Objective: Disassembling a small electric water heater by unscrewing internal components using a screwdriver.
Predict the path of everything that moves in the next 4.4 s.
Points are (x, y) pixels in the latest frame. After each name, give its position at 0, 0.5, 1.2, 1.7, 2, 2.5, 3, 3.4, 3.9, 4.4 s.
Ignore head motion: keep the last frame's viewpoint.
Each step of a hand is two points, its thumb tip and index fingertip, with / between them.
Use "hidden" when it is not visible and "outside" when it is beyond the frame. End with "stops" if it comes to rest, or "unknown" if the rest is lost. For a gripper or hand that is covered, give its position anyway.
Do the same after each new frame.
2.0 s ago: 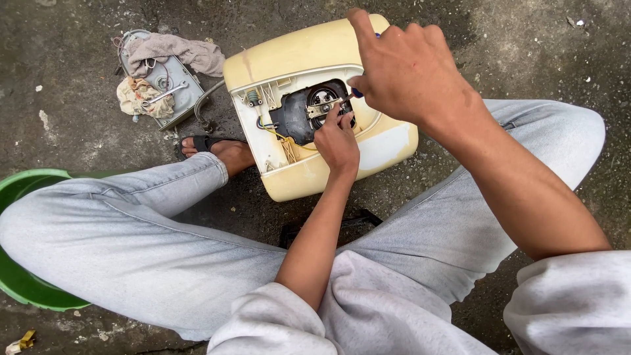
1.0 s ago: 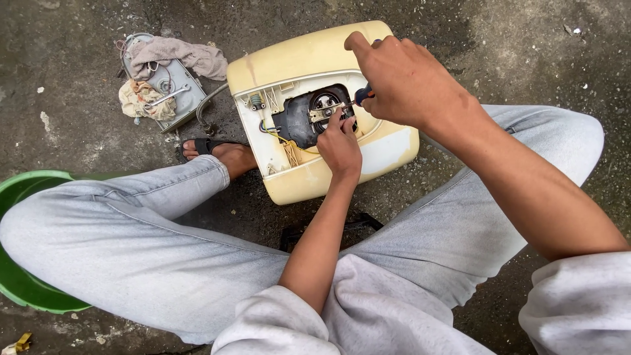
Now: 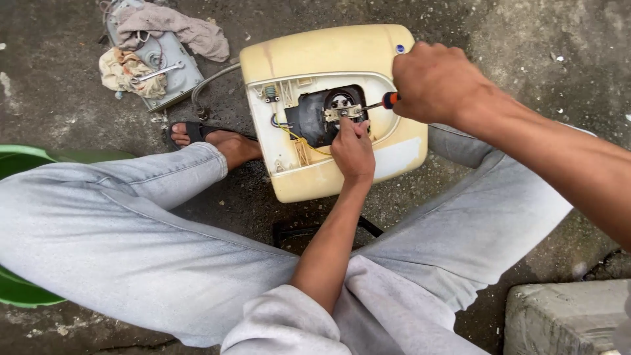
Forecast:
screwdriver with blue and orange handle: (389, 100) (382, 105) (391, 112) (396, 108) (405, 111) (403, 110) (400, 113) (405, 118) (396, 111) (401, 105)
left hand: (368, 122)/(360, 134) (369, 124)/(356, 135) (372, 112)/(383, 108) (382, 107)/(387, 109) (387, 103)/(391, 111) (384, 102)/(391, 111) (377, 106)/(388, 109) (381, 105)/(388, 113) (373, 105)/(381, 108) (377, 102)/(385, 114)
right hand: (394, 102)/(417, 88) (397, 93)/(402, 88) (410, 124)/(401, 115) (406, 112)/(399, 110) (416, 99)/(418, 118) (417, 120)/(427, 110) (405, 129)/(418, 95) (414, 118)/(417, 136) (408, 123)/(419, 109) (409, 108)/(411, 108)

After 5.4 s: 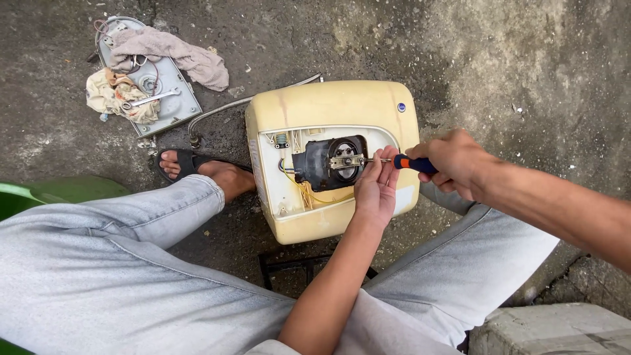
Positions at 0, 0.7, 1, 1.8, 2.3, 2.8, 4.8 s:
left hand: (374, 153)/(381, 149) (377, 154)/(382, 152) (383, 155)/(385, 156) (383, 156)/(387, 159) (382, 150)/(383, 158) (384, 152)/(385, 159) (129, 85)/(115, 85)
right hand: (413, 152)/(414, 166) (392, 160)/(410, 174) (397, 159)/(422, 179) (426, 178)/(410, 157) (404, 169)/(406, 152) (401, 173)/(399, 154) unknown

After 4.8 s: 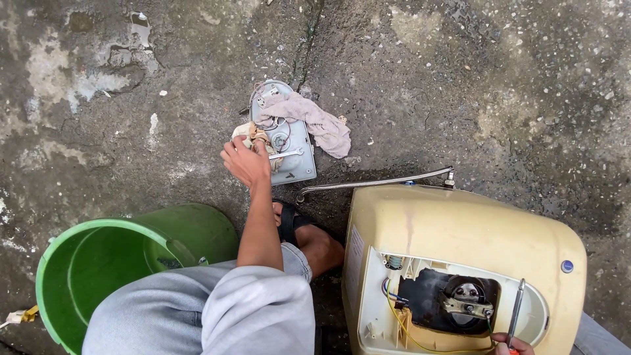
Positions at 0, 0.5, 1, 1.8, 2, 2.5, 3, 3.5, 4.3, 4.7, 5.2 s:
screwdriver with blue and orange handle: hidden hidden (502, 331) outside outside outside outside outside outside outside outside
metal thermostat with bracket and wires: (268, 100) (268, 100) (278, 117) (285, 94) (346, 102) outside outside outside (414, 328) (424, 316) (422, 293)
left hand: (259, 142)/(249, 140) (282, 128)/(274, 130) (275, 119)/(270, 122) (266, 79)/(260, 98) (322, 100)/(287, 125) outside outside outside/(420, 354) (424, 318)/(418, 322) (440, 306)/(438, 298) (413, 305)/(430, 278)

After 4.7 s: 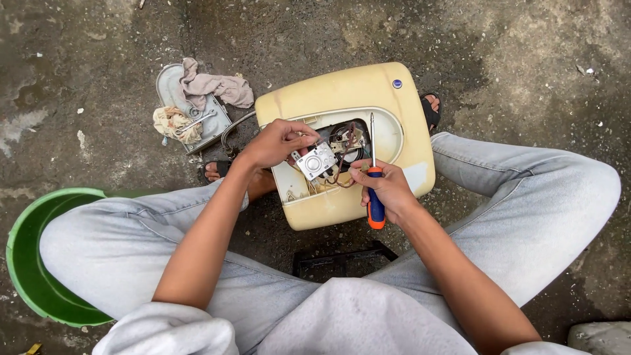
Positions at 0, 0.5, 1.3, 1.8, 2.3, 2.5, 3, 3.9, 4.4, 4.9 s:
screwdriver with blue and orange handle: (375, 172) (366, 170) (363, 172) (361, 174) (382, 135) (372, 113) (392, 123) (362, 116) (367, 119) (370, 118)
metal thermostat with bracket and wires: (315, 161) (314, 151) (313, 149) (312, 152) (318, 138) (318, 134) (306, 134) (312, 151) (317, 157) (315, 157)
left hand: (314, 141)/(316, 140) (308, 160)/(313, 137) (305, 162)/(312, 136) (304, 165)/(312, 139) (307, 158)/(311, 125) (315, 151)/(312, 123) (302, 147)/(297, 129) (302, 158)/(297, 155) (309, 160)/(297, 155) (305, 161)/(290, 158)
right hand: (349, 170)/(350, 167) (343, 168)/(347, 168) (339, 170)/(344, 170) (337, 174)/(342, 173) (349, 130)/(356, 129) (338, 106)/(345, 108) (362, 113)/(367, 111) (343, 116)/(345, 115) (349, 120)/(349, 119) (349, 120)/(349, 118)

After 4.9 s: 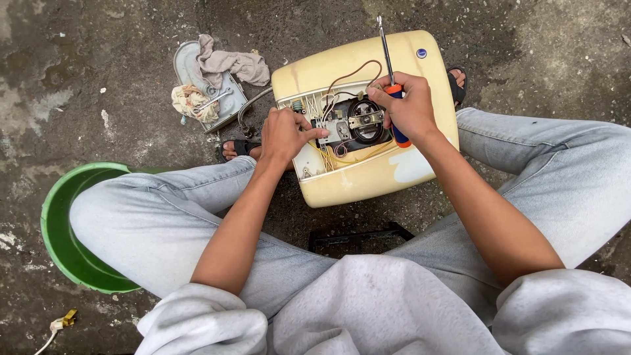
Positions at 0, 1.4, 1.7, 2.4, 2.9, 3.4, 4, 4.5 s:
screwdriver with blue and orange handle: (393, 89) (373, 93) (388, 88) (369, 86) (369, 91) (369, 93) (367, 123) (340, 129)
left hand: (324, 137)/(309, 133) (324, 138)/(303, 137) (308, 140)/(302, 137) (312, 131)/(308, 133) (322, 126)/(313, 128) (325, 122)/(315, 130) stops
right hand: (372, 91)/(371, 89) (352, 101)/(352, 96) (362, 93)/(364, 90) (347, 91)/(347, 87) (347, 93)/(348, 88) (347, 95)/(352, 78) (355, 142)/(357, 100) (348, 143)/(336, 121)

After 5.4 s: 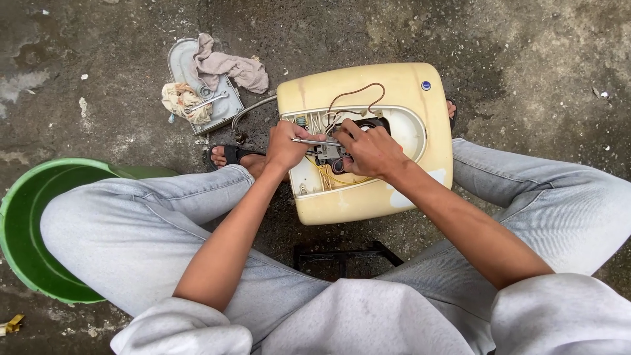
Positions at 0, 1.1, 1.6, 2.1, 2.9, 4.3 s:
screwdriver with blue and orange handle: (337, 145) (336, 146) (338, 151) (340, 149) (369, 146) (392, 114)
left hand: (322, 137)/(316, 139) (314, 150)/(311, 149) (308, 159)/(309, 162) (308, 156)/(310, 160) (321, 151)/(314, 153) (321, 148)/(315, 152)
right hand: (348, 160)/(344, 143) (350, 162)/(339, 143) (349, 164)/(341, 148) (347, 161)/(339, 143) (352, 159)/(350, 137) (373, 121)/(375, 118)

